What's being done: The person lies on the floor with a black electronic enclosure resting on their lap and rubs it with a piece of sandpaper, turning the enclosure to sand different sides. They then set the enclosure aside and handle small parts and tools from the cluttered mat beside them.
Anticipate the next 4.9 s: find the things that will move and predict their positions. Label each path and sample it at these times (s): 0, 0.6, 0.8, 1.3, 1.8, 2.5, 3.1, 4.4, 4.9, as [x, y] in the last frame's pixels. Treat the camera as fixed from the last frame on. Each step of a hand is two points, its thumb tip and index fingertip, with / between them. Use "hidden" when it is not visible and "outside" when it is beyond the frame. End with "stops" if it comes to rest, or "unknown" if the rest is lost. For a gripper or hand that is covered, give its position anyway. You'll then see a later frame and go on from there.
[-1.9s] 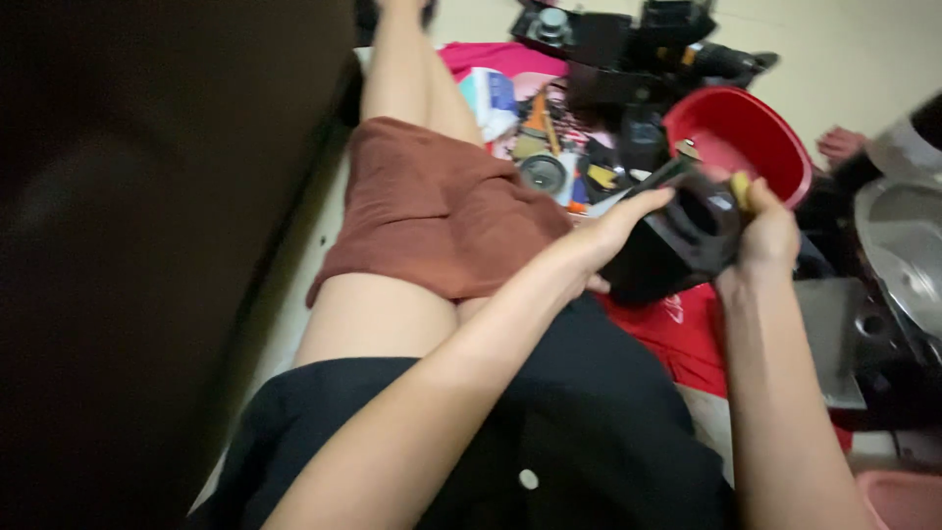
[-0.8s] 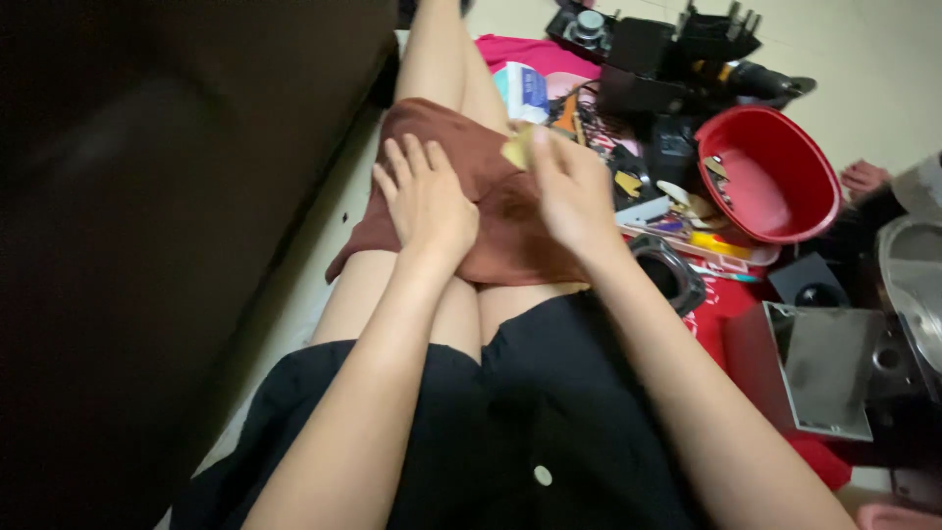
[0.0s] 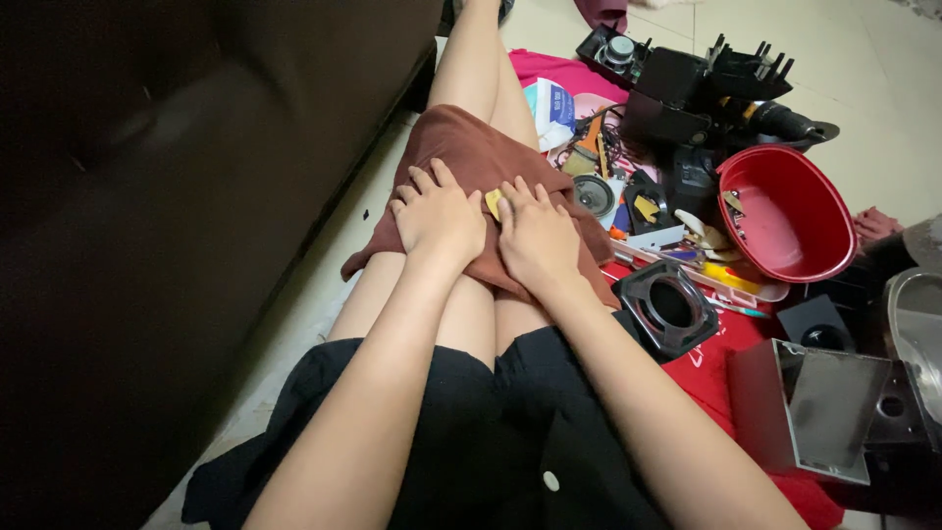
small piece of sandpaper: [495, 202] [547, 214] [549, 216] [578, 207] [642, 157] [682, 135] [662, 181] [514, 236] [530, 216]
brown towel: [478, 199] [478, 200] [477, 200] [491, 197] [522, 156] [534, 127] [502, 183] [474, 228] [474, 228]
left hand: [473, 193]/[430, 161] [472, 187]/[426, 162] [472, 187]/[426, 163] [467, 286]/[459, 190] [453, 179]/[473, 140] [396, 155]/[379, 85] [494, 273]/[435, 188] [503, 244]/[497, 208] [493, 226]/[492, 183]
right hand: [503, 201]/[505, 184] [555, 211]/[554, 211] [558, 213]/[556, 216] [590, 202]/[553, 225] [645, 161]/[616, 147] [696, 127]/[657, 123] [671, 170]/[652, 173] [530, 241]/[515, 216] [544, 224]/[536, 188]

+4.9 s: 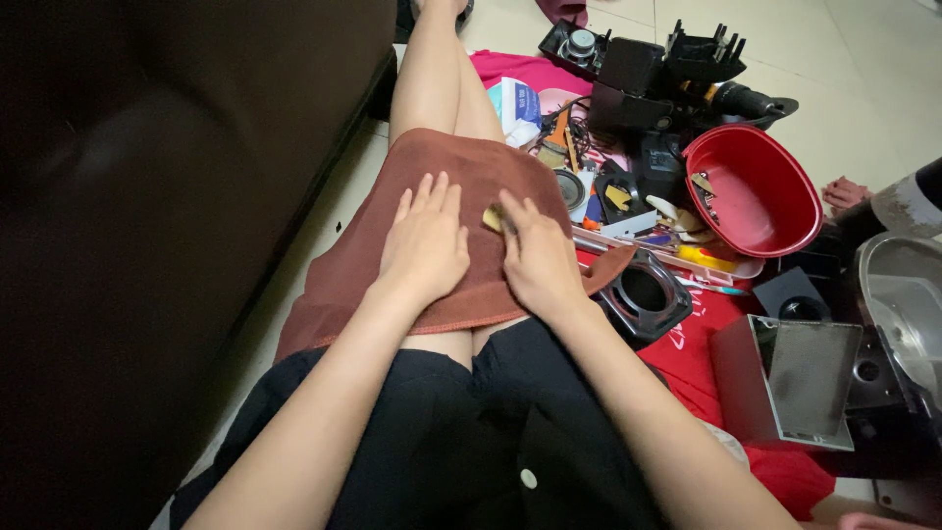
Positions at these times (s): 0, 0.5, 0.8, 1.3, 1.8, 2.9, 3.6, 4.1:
black speaker enclosure: [643, 296] [643, 296] [643, 296] [671, 279] [665, 283] [653, 284] [709, 282] [678, 256]
small piece of sandpaper: [493, 219] [559, 247] [718, 231] hidden hidden hidden hidden [674, 292]
yellow-handled screwdriver: [701, 258] [701, 258] [701, 258] [701, 258] [701, 258] hidden [751, 297] [787, 301]
left hand: [459, 232]/[455, 190] [468, 251]/[455, 206] [605, 291]/[591, 284] [621, 308]/[596, 293] [629, 316]/[595, 304] [653, 329]/[618, 291] [679, 328]/[625, 261] [625, 310]/[623, 259]
right hand: [507, 227]/[498, 192] [579, 268]/[555, 229] [727, 249]/[704, 253] [689, 295]/[678, 291] [685, 280]/[683, 277] [675, 245]/[673, 228] [793, 214]/[806, 172] [773, 246]/[730, 240]

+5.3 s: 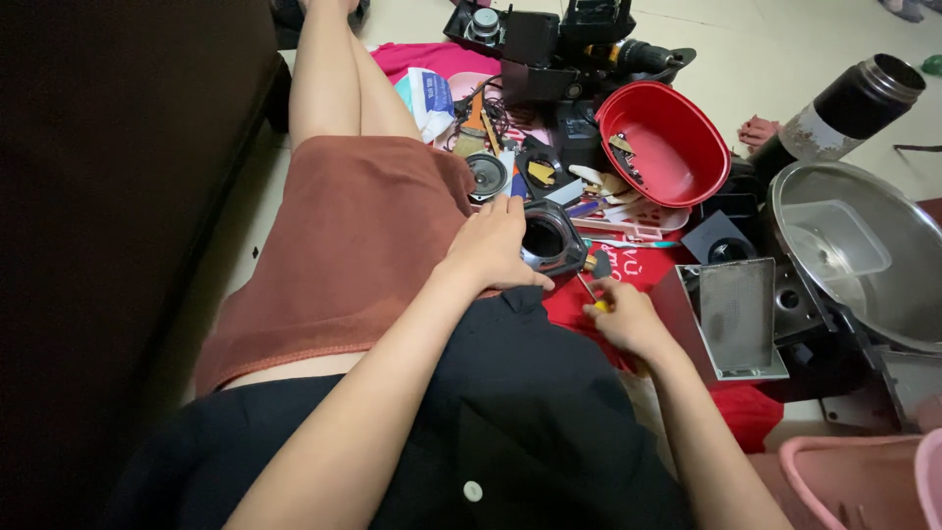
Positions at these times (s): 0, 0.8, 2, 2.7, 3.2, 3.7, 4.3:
black speaker enclosure: [549, 241] [551, 246] [502, 166] [533, 208] [546, 238] stops
yellow-handled screwdriver: [601, 306] [586, 318] [606, 347] stops
screwdriver with beige taped handle: hidden hidden [567, 253] [602, 279] [626, 290] [658, 243] [587, 137]
left hand: [545, 288]/[516, 211] [520, 272]/[518, 219] [528, 196]/[454, 159] [540, 264]/[498, 176] [538, 285]/[518, 197] [533, 294]/[516, 202] [541, 286]/[504, 215]
right hand: [589, 313]/[591, 290] [582, 326]/[580, 311] [579, 268]/[581, 253] [580, 317]/[613, 297] [592, 315]/[629, 310] [612, 225]/[634, 232] [579, 107]/[574, 125]

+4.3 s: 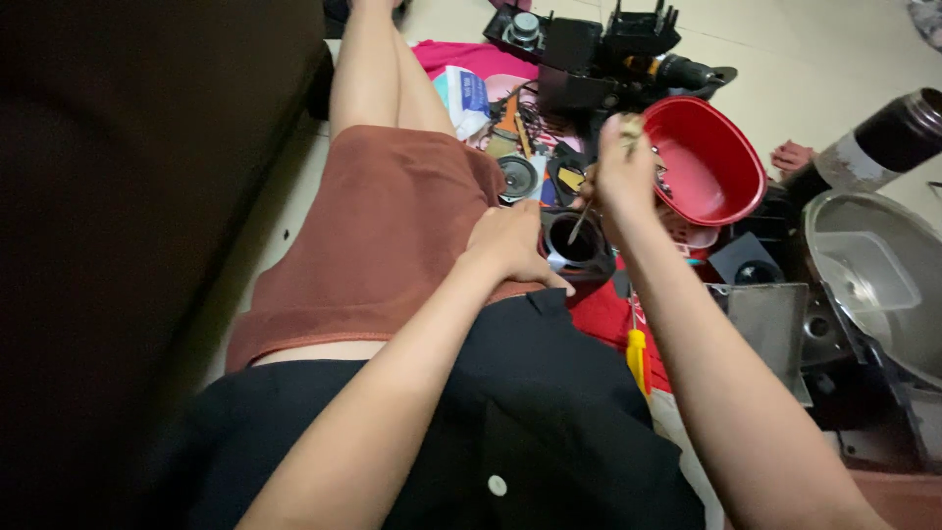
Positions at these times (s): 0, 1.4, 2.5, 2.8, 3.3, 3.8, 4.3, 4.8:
black speaker enclosure: [575, 247] [552, 242] [544, 244] [546, 248] [551, 256] stops
screwdriver with beige taped handle: [621, 147] [591, 179] [567, 179] [549, 180] [540, 181] stops
left hand: [565, 292]/[530, 218] [564, 281]/[524, 224] [551, 283]/[525, 222] [545, 277]/[525, 222] [563, 288]/[522, 227] stops
right hand: [617, 117]/[608, 135] [589, 164]/[575, 190] [550, 174]/[567, 188] [543, 193]/[559, 164] [533, 197]/[528, 142] [536, 199]/[522, 154] stops

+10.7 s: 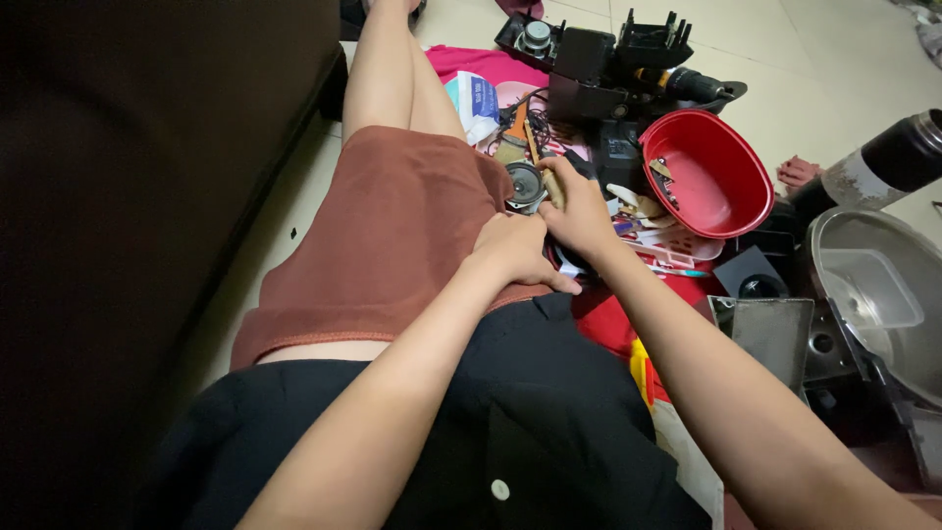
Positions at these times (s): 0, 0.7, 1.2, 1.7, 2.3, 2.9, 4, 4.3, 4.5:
screwdriver with beige taped handle: [553, 187] [554, 189] [557, 188] [556, 189] [556, 189] [555, 190] [593, 179] [581, 180] [581, 179]
right hand: [548, 204]/[536, 163] [548, 207]/[534, 163] [552, 207]/[540, 162] [548, 209]/[535, 166] [548, 208]/[537, 162] [547, 207]/[534, 164] [582, 186]/[590, 153] [568, 184]/[573, 167] [562, 182]/[567, 177]

